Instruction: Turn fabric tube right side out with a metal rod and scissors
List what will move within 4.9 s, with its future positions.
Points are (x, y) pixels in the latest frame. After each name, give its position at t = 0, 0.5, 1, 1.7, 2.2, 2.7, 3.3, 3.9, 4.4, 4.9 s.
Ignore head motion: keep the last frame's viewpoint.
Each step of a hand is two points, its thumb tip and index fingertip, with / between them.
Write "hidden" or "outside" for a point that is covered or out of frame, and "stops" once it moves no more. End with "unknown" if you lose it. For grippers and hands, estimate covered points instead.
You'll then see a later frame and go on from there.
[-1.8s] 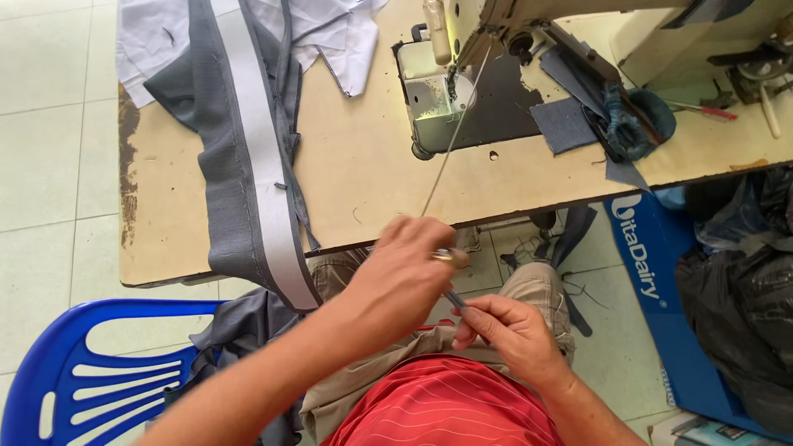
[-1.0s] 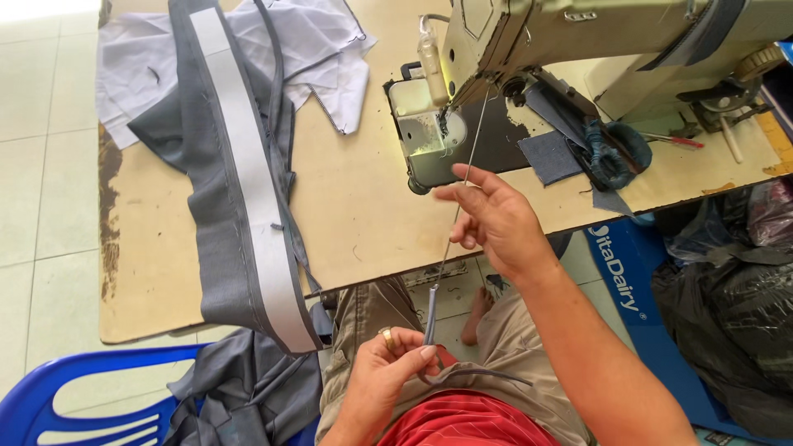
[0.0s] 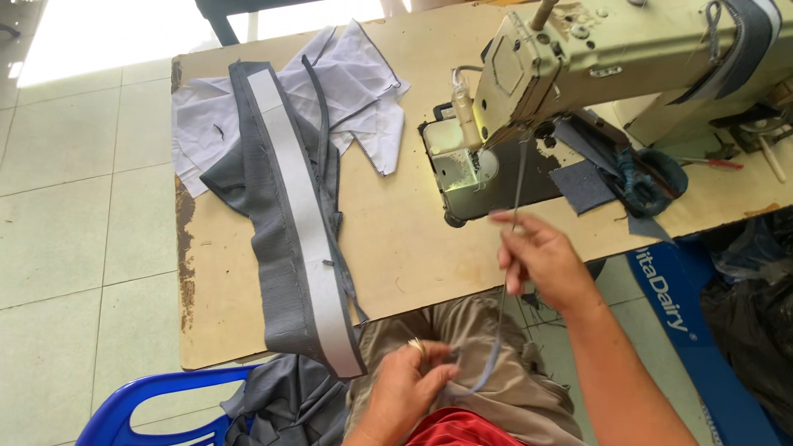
narrow grey fabric tube: (456, 389) (492, 325) (509, 274) (475, 234) (475, 243) (466, 237) (459, 260) (456, 301) (467, 235) (505, 261)
thin metal rod: (514, 223) (693, 177) (730, 204) (539, 269) (609, 265) (549, 282) (540, 294) (513, 297) (524, 299) (589, 245)
left hand: (458, 368)/(450, 351) (489, 330)/(494, 318) (523, 280)/(515, 266) (480, 245)/(485, 253) (479, 249)/(481, 242) (474, 243)/(467, 225) (472, 245)/(469, 238) (441, 228)/(446, 225) (465, 240)/(466, 231) (500, 274)/(502, 258)
right hand: (504, 235)/(489, 220) (691, 163)/(681, 160) (726, 204)/(702, 208) (535, 321)/(522, 309) (601, 294)/(586, 276) (550, 333)/(546, 316) (534, 343)/(532, 322) (520, 320)/(495, 309) (516, 306)/(499, 314) (575, 261)/(553, 257)

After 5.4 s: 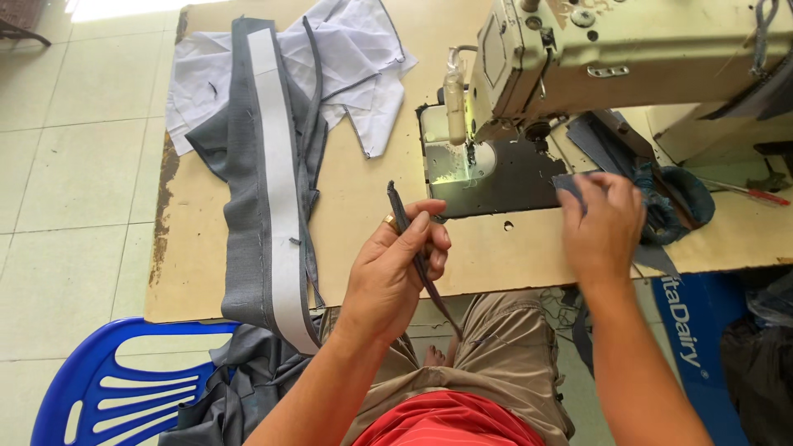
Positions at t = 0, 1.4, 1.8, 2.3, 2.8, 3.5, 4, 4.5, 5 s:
narrow grey fabric tube: (419, 263) (455, 275) (437, 238) (435, 257) (445, 262) (446, 260) (440, 283) (449, 247) (447, 242)
thin metal rod: (572, 173) (598, 199) stops
small black thread snips: hidden hidden hidden hidden (477, 254) (454, 258) (457, 246) (455, 251) (450, 224)
left hand: (421, 218)/(441, 206) (444, 281)/(445, 293) (435, 245)/(425, 239) (426, 259)/(423, 261) (433, 266)/(433, 269) (431, 305)/(443, 269) (421, 322)/(436, 290) (457, 290)/(448, 260) (460, 284)/(440, 296)
right hand: (564, 194)/(577, 177) (482, 255)/(481, 254) (619, 204)/(635, 203) (630, 196)/(658, 191) (472, 262)/(481, 253) (456, 261)/(461, 260) (455, 251)/(465, 249) (457, 254)/(463, 252) (452, 227)/(457, 221)

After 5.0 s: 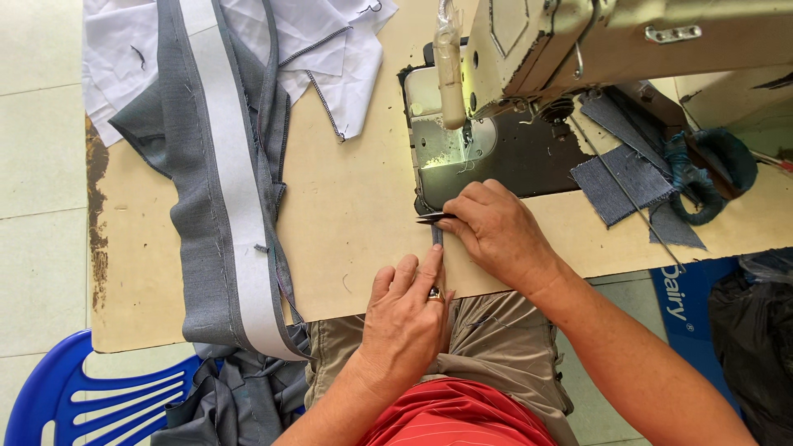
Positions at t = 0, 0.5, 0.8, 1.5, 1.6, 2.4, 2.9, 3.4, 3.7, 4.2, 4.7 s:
narrow grey fabric tube: (437, 240) (430, 251) (424, 248) (423, 261) (423, 297) (420, 307) (422, 280) (395, 247) stops
small black thread snips: (440, 217) (443, 239) (426, 221) (431, 215) (434, 204) (422, 241) (398, 180) (397, 176) (412, 233) (403, 183) (400, 167)
left hand: (455, 291)/(431, 303) (437, 299)/(424, 296) (434, 294)/(429, 273) (434, 295)/(426, 289) (427, 278)/(417, 263) (423, 274)/(415, 258) (430, 296)/(413, 272) (411, 299)/(404, 272) (417, 296)/(408, 267) (415, 298)/(410, 266) (399, 308)/(409, 268)
right hand: (442, 221)/(448, 213) (442, 242)/(449, 237) (425, 225)/(430, 218) (429, 218)/(434, 214) (431, 208)/(437, 204) (421, 244)/(424, 237) (393, 184)/(402, 176) (394, 181)/(403, 174) (408, 233)/(410, 231) (396, 189)/(407, 181) (398, 173)/(410, 166)

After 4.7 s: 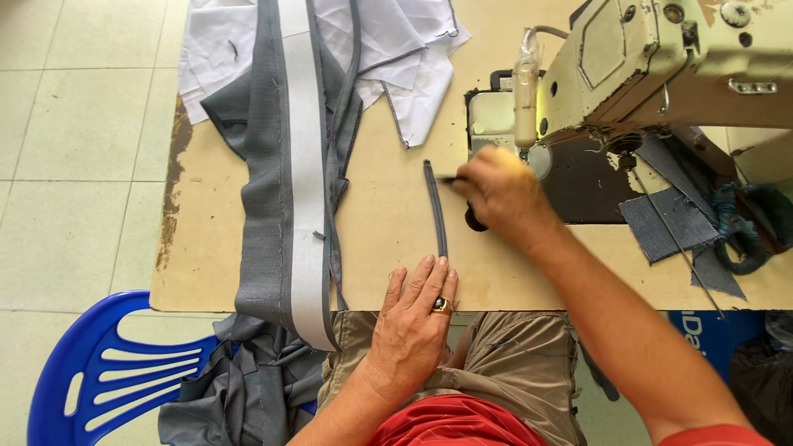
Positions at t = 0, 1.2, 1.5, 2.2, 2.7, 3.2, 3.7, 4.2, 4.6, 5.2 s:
narrow grey fabric tube: (442, 251) (436, 263) (434, 259) (433, 254) (432, 252) (431, 256) (432, 248) (430, 245) (431, 248) (435, 233)
small black thread snips: (456, 180) (446, 195) (444, 196) (443, 164) (444, 170) (444, 197) (443, 205) (435, 168) (436, 232) (440, 194)
left hand: (440, 311)/(455, 275) (456, 263)/(442, 231) (447, 276)/(434, 243) (445, 272)/(432, 242) (444, 272)/(432, 241) (446, 251)/(432, 219) (442, 279)/(432, 252) (440, 278)/(432, 252) (442, 278)/(432, 248) (445, 245)/(435, 212)
right hand: (453, 185)/(466, 179) (440, 199)/(446, 192) (438, 198)/(444, 191) (438, 167)/(445, 163) (440, 172)/(446, 169) (441, 200)/(446, 194) (440, 209)/(444, 204) (431, 164)/(438, 167) (432, 233)/(438, 228) (435, 198)/(442, 190)

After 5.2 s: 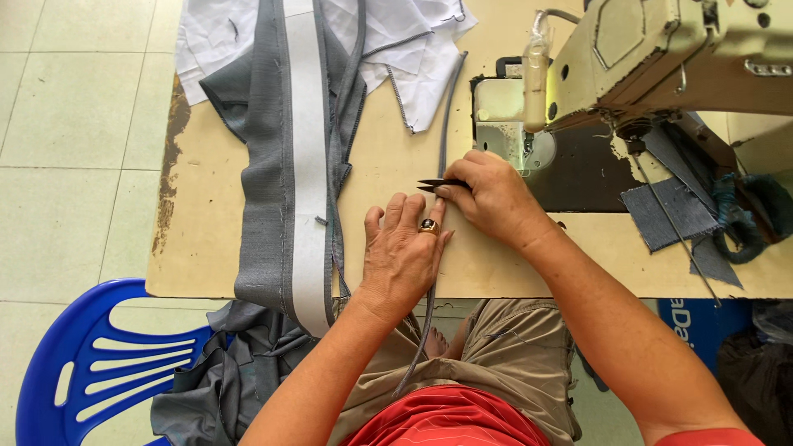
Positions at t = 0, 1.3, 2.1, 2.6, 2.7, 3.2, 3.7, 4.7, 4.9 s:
narrow grey fabric tube: (439, 223) (436, 214) (437, 207) (437, 199) (437, 197) (438, 186) (438, 177) (439, 158) (438, 159)
small black thread snips: (445, 183) (439, 130) (448, 192) (446, 177) (445, 155) (450, 205) (448, 199) stops
left hand: (449, 234)/(440, 202) (449, 267)/(436, 242) (446, 259)/(437, 234) (443, 257)/(436, 234) (443, 257)/(436, 234) (444, 245)/(435, 221) (446, 271)/(436, 245) (442, 249)/(435, 219) (444, 272)/(433, 246)
right hand: (440, 187)/(447, 180) (434, 133)/(445, 128) (441, 192)/(441, 185) (434, 175)/(444, 169) (431, 156)/(443, 153) (441, 211)/(452, 201) (437, 204)/(448, 195) (434, 207)/(443, 196) (431, 205)/(442, 196)

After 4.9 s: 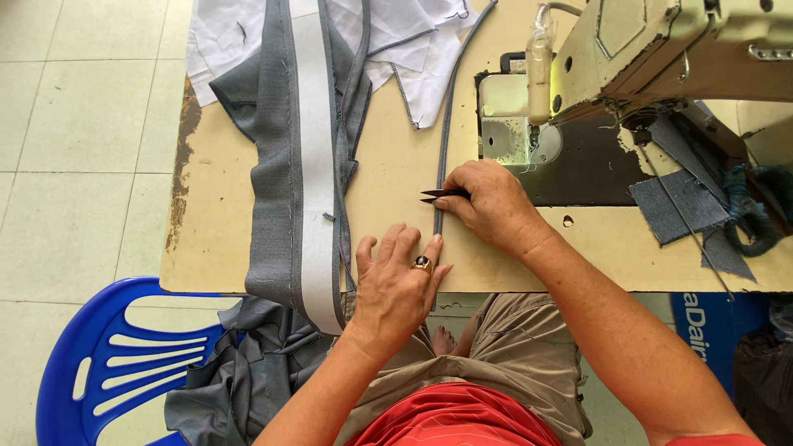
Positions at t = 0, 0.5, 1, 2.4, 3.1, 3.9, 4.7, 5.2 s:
narrow grey fabric tube: (442, 154) (442, 144) (444, 138) (447, 132) (448, 125) (446, 131) stops
small black thread snips: (447, 195) (453, 173) (448, 198) (447, 205) (448, 227) (447, 214) (440, 243) (440, 265)
left hand: (450, 266)/(439, 240) (447, 266)/(437, 240) (447, 242)/(438, 217) (449, 249)/(438, 223) (445, 271)/(437, 248) (419, 229)/(419, 231) (456, 221)/(458, 162) (454, 248)/(459, 160)
right hand: (437, 200)/(447, 191) (441, 176)/(451, 171) (441, 204)/(449, 193) (438, 211)/(449, 201) (436, 231)/(447, 223) (435, 217)/(441, 211) (446, 237)/(436, 240) (448, 258)/(439, 261)

